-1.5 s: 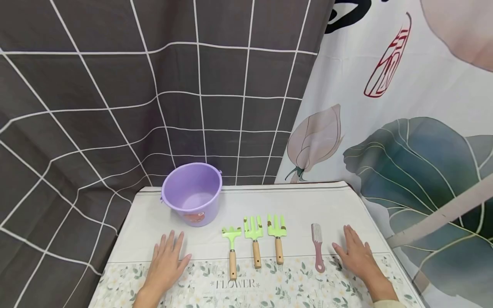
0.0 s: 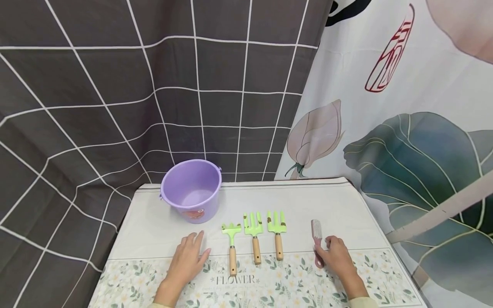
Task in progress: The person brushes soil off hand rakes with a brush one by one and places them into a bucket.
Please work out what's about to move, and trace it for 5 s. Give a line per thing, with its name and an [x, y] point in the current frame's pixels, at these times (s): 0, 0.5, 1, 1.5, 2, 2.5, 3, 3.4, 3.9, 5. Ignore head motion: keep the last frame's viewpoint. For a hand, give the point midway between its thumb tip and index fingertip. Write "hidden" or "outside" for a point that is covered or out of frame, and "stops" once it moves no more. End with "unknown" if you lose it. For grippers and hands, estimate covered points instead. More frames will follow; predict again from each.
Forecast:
left hand: [208, 241] [214, 242] [219, 244] [219, 246] [217, 247] [223, 245] [231, 248] [235, 252] stops
right hand: [327, 244] [325, 249] [323, 253] [323, 254] [325, 251] [322, 243] [320, 238] stops

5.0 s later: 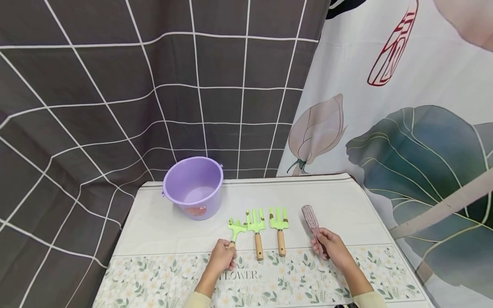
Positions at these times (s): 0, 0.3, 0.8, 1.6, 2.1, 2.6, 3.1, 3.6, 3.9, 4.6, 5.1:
pink scrub brush: [315, 229] [315, 229] [313, 226] [305, 219] [296, 217] [289, 219] [287, 215] [286, 213] stops
small green hand rake with wooden handle: [233, 241] [232, 240] [235, 233] [248, 224] [254, 221] [257, 220] [259, 220] stops
left hand: [235, 249] [234, 244] [237, 236] [252, 226] [259, 223] [263, 223] stops
right hand: [319, 234] [319, 234] [320, 230] [312, 223] [303, 222] [297, 222] [293, 217] stops

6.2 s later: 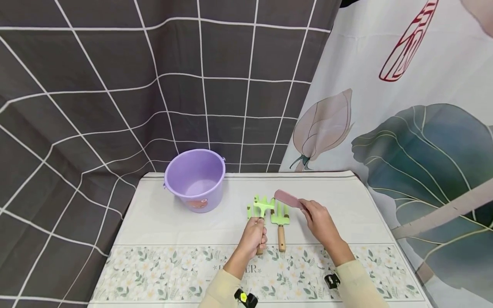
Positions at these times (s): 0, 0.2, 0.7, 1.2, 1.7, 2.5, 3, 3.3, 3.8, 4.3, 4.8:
pink scrub brush: [297, 204] [296, 205] [291, 211] [293, 206] [293, 208] [293, 205] [286, 212] [288, 209] [292, 204] [291, 205] [289, 207]
right hand: [304, 206] [302, 208] [297, 212] [300, 207] [301, 210] [300, 207] [294, 214] [295, 212] [300, 206] [298, 208] [296, 209]

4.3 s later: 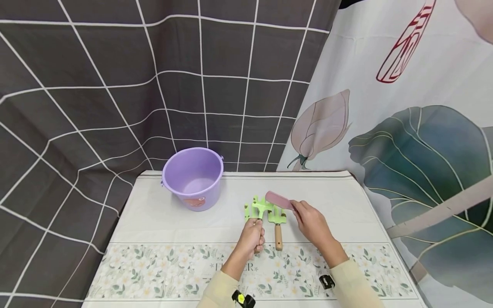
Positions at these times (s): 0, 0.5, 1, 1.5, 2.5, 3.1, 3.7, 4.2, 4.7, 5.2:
pink scrub brush: [289, 204] [286, 206] [293, 201] [282, 212] [287, 206] [292, 201] [282, 209] [274, 209] [275, 207] [278, 203]
right hand: [295, 207] [293, 208] [299, 205] [288, 214] [295, 208] [299, 204] [290, 211] [280, 210] [283, 208] [285, 205]

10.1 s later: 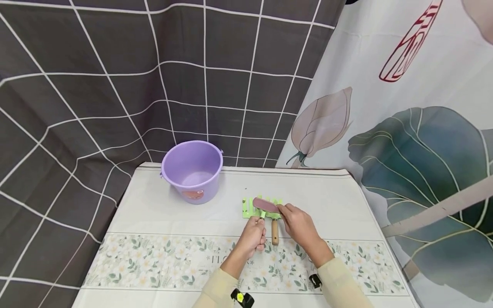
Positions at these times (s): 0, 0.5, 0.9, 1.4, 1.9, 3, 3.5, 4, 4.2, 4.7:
pink scrub brush: [276, 209] [277, 208] [279, 207] [280, 205] [275, 212] [282, 213] [287, 207] [292, 203] [285, 211] [293, 205]
right hand: [282, 211] [288, 210] [286, 209] [286, 208] [282, 213] [290, 216] [294, 211] [297, 207] [293, 214] [299, 208]

